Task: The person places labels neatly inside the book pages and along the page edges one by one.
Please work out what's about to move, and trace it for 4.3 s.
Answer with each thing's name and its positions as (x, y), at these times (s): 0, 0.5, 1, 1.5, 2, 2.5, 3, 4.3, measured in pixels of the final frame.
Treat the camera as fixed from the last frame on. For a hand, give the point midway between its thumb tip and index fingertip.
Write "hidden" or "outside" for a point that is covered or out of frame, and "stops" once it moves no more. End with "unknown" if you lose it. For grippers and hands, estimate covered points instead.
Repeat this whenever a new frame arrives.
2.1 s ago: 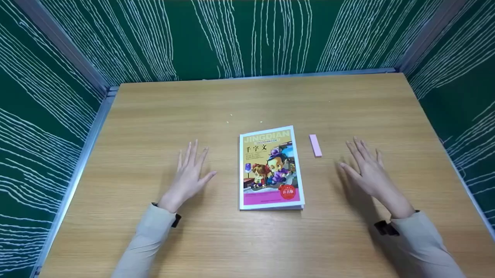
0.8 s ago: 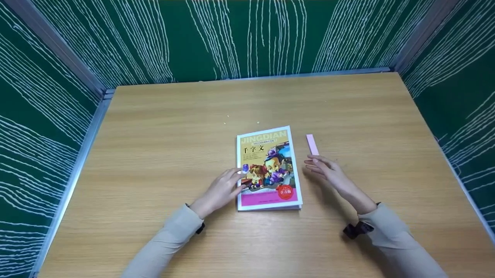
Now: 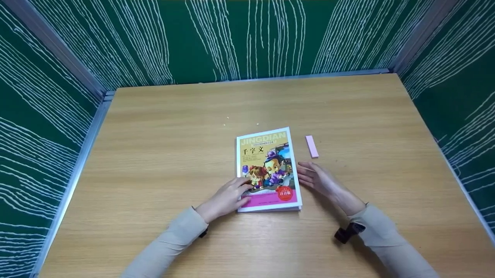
left hand: (262, 190) (262, 191) (263, 191) (263, 191) (266, 190) (269, 182) (271, 174) (263, 175)
right hand: (314, 161) (313, 161) (315, 160) (316, 159) (312, 153) (305, 148) (293, 147) (276, 153)

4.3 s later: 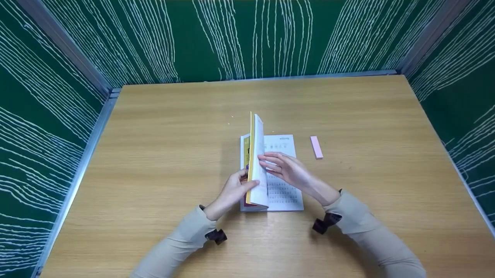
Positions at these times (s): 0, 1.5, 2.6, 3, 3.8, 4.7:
illustrated children's book: (265, 168) (255, 168) (249, 169) stops
left hand: (267, 175) (230, 180) (214, 183) (213, 185) (213, 186) (224, 175)
right hand: (280, 153) (305, 154) (328, 150) (334, 148) (329, 150) (326, 151)

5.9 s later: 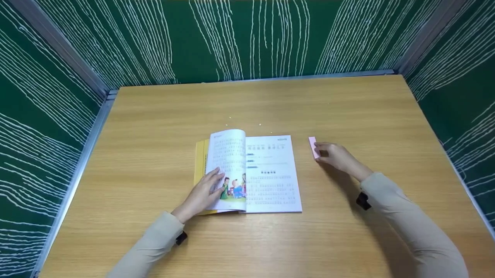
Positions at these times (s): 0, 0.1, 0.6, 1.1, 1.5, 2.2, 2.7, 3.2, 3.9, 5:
pink sticky label: (314, 148) (314, 148) (314, 148) (315, 146) (315, 144) (317, 141) (320, 139) (323, 136) (323, 134) (311, 136)
right hand: (325, 153) (325, 153) (325, 153) (327, 150) (328, 145) (333, 138) (338, 136) (342, 134) (342, 134) (331, 138)

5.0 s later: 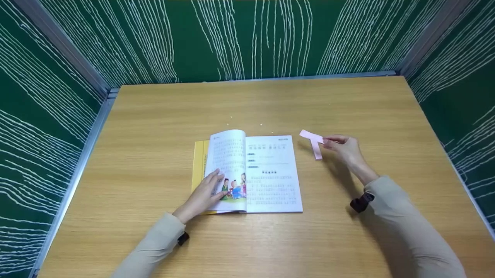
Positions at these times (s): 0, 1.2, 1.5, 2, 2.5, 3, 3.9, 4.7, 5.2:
pink sticky label: (312, 137) (297, 147) stops
right hand: (332, 139) (318, 143) (315, 142) (315, 143) (314, 144) (316, 144) (304, 149) (296, 157) unknown

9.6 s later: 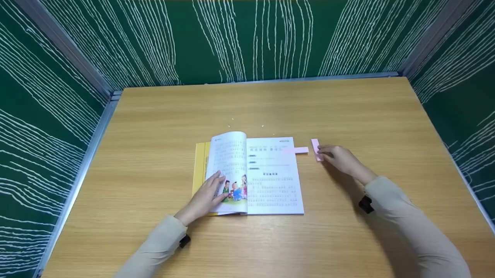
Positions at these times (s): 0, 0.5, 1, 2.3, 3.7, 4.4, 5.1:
pink sticky label: (317, 150) (317, 148) (317, 146) (322, 143) (327, 141) (328, 139) (318, 139)
right hand: (329, 153) (329, 149) (329, 145) (338, 139) (345, 139) (348, 138) (340, 142)

